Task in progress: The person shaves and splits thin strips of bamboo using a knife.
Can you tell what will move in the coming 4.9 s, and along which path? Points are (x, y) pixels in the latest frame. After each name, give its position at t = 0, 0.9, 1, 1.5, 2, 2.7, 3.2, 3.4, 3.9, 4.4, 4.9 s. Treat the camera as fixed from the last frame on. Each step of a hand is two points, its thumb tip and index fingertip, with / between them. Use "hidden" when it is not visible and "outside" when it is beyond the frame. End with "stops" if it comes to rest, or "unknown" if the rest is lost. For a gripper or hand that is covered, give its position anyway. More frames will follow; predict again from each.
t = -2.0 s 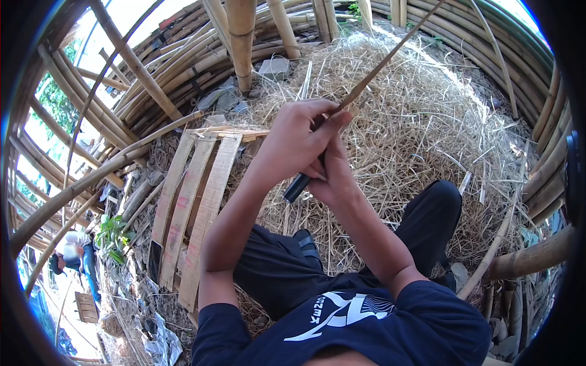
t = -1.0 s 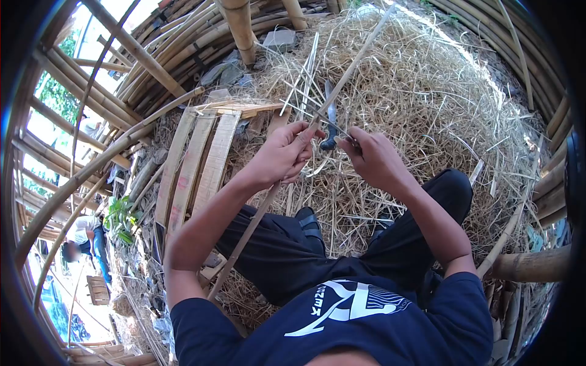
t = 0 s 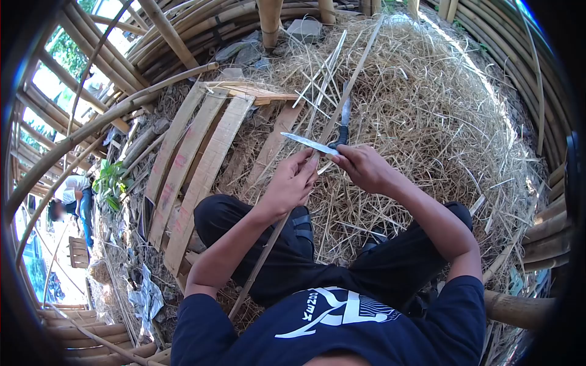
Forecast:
long thin bamboo strip: (311, 160) (298, 165) (301, 161) (309, 164) (306, 169) (307, 165) (311, 173) (308, 172) (305, 175) (306, 182) (299, 191)
straight knife with black handle: (325, 149) (393, 96) (363, 115) (322, 162) (360, 116) (323, 164) (421, 102) (336, 145) (322, 171) (331, 157) (319, 184)
left hand: (316, 159)/(323, 157) (298, 175)/(307, 171) (298, 168)/(309, 166) (304, 162)/(316, 169) (301, 172)/(312, 178) (306, 173)/(312, 165) (306, 187)/(318, 180) (305, 180)/(314, 173) (304, 177)/(312, 176) (309, 197)/(314, 186) (307, 197)/(307, 187)
right hand: (334, 158)/(339, 159) (396, 100)/(393, 111) (368, 125)/(369, 140) (331, 166)/(338, 172) (368, 124)/(371, 137) (329, 167)/(334, 173) (417, 103)/(414, 123) (343, 152)/(347, 165) (328, 170)/(336, 173) (337, 163)/(345, 174) (324, 188)/(335, 191)

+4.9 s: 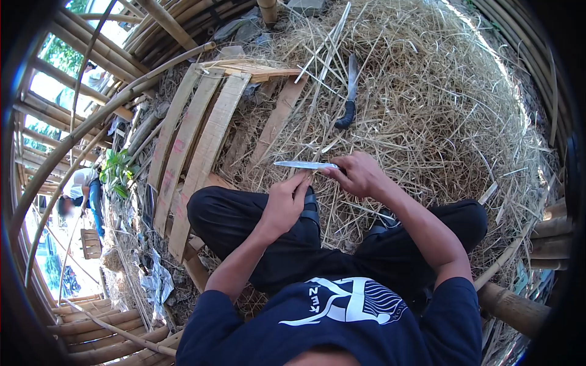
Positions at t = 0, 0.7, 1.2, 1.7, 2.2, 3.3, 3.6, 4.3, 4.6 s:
straight knife with black handle: (320, 166) (325, 145) (312, 170) (315, 172) (399, 91) (326, 149) (376, 91) (317, 174) (329, 156)
left hand: (307, 181)/(308, 169) (300, 178)/(307, 183) (303, 179)/(310, 177) (303, 184)/(311, 182) (289, 204)/(299, 195) (296, 185)/(306, 175) (285, 197)/(292, 186) (302, 191)/(304, 180) (293, 196)/(297, 185)
right hand: (326, 170)/(338, 173) (332, 149)/(344, 163) (317, 175)/(330, 182) (319, 175)/(334, 179) (400, 96)/(404, 115) (336, 152)/(344, 155) (377, 102)/(375, 115) (324, 177)/(334, 176) (342, 150)/(351, 153)

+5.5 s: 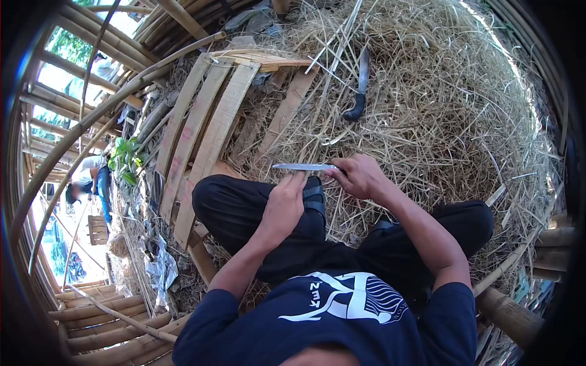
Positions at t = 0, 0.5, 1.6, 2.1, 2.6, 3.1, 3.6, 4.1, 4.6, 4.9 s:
long thin bamboo strip: (299, 174) (289, 188) (302, 177) (298, 173) (296, 169) (304, 171) (308, 165) (291, 185) (314, 183) (328, 175)
straight knife with black handle: (319, 167) (431, 83) (315, 171) (312, 175) (310, 174) (317, 174) (324, 161) (405, 86) (342, 154) (352, 138)
left hand: (302, 184)/(304, 173) (280, 218)/(284, 204) (305, 203)/(307, 189) (299, 188)/(306, 190) (298, 182)/(305, 184) (307, 182)/(309, 187) (308, 174)/(312, 177) (290, 201)/(301, 199) (310, 208)/(319, 206) (325, 195)/(332, 189)
right hand: (327, 172)/(340, 173) (430, 83)/(425, 100) (328, 176)/(327, 163) (324, 181)/(331, 177) (320, 180)/(333, 184) (325, 178)/(340, 178) (330, 163)/(346, 159) (397, 90)/(403, 115) (326, 165)/(331, 163) (333, 152)/(335, 162)

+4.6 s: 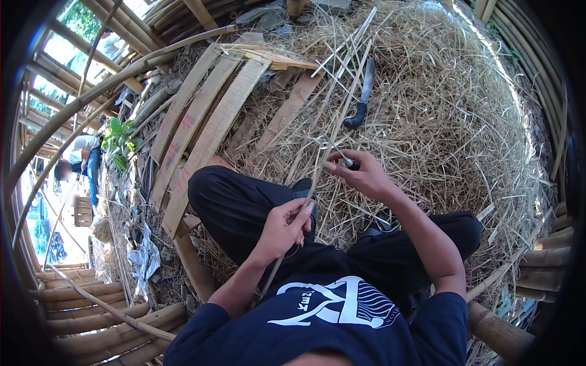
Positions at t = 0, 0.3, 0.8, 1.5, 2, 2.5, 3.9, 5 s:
long thin bamboo strip: (314, 183) (329, 177) (329, 167) (304, 172) (313, 169) (290, 175) (343, 170) (326, 157)
straight knife with black handle: (344, 157) (355, 144) (358, 153) (323, 168) (326, 170) (335, 152) (384, 124) (333, 162)
left hand: (308, 207)/(316, 206) (325, 195)/(330, 191) (329, 176)/(338, 169) (304, 183)/(313, 182) (308, 183)/(316, 185) (286, 189)/(288, 169) (320, 209)/(322, 190) (327, 167)/(333, 173)
right hand: (328, 166)/(332, 166) (337, 154)/(337, 164) (341, 155)/(343, 163) (333, 176)/(344, 182) (336, 172)/(343, 173) (344, 157)/(353, 169) (363, 131)/(360, 143) (343, 170)/(352, 173)

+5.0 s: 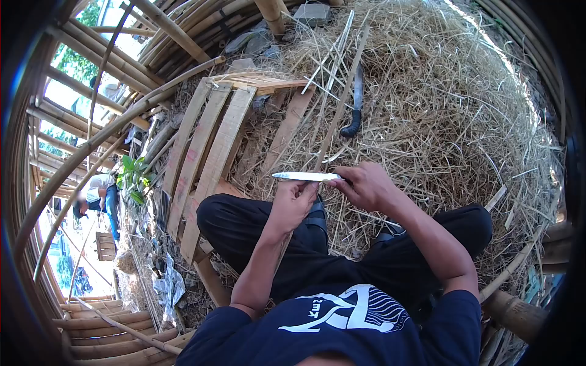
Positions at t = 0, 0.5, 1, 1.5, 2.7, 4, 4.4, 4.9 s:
long thin bamboo strip: (315, 172) (293, 185) (301, 183) (315, 209) (277, 186) (322, 158) (350, 143) (363, 129)
straight knife with black handle: (322, 177) (408, 82) (329, 171) (385, 116) (380, 114) (362, 129) (379, 121) (397, 105)
left hand: (317, 182)/(324, 186) (290, 204)/(299, 200) (298, 200)/(298, 186) (304, 228)/(306, 215) (270, 214)/(274, 204) (295, 207)/(300, 211) (308, 217)/(308, 210) (300, 214)/(303, 222)
right hand: (332, 183)/(344, 183) (404, 96)/(400, 111) (338, 176)/(354, 175) (388, 120)/(397, 131) (377, 114)/(377, 138) (344, 130)/(340, 141) (359, 120)/(362, 135) (387, 97)/(371, 105)

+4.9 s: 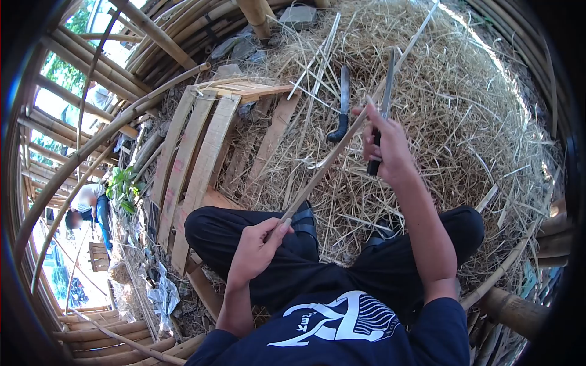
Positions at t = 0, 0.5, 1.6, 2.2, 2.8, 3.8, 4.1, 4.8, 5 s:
long thin bamboo strip: (348, 137) (320, 145) (256, 142) (300, 187) (296, 187) (307, 180) (302, 185) (310, 183) (316, 203)
straight knife with black handle: (384, 112) (350, 129) (302, 158) (346, 151) (313, 171) (322, 168) (337, 145) (327, 168) (388, 118)
left hand: (286, 226)/(290, 233) (322, 174)/(334, 177) (324, 201)/(327, 197) (249, 237)/(242, 236) (296, 206)/(293, 202) (310, 192)/(307, 190) (301, 200)/(297, 191) (309, 200)/(307, 192) (306, 228)/(304, 214)
right hand: (373, 103)/(357, 111) (335, 140)/(333, 145) (312, 175)/(315, 170) (370, 143)/(362, 135) (321, 181)/(339, 181) (337, 174)/(339, 176) (351, 157)/(354, 158) (341, 179)/(348, 178) (393, 130)/(399, 135)

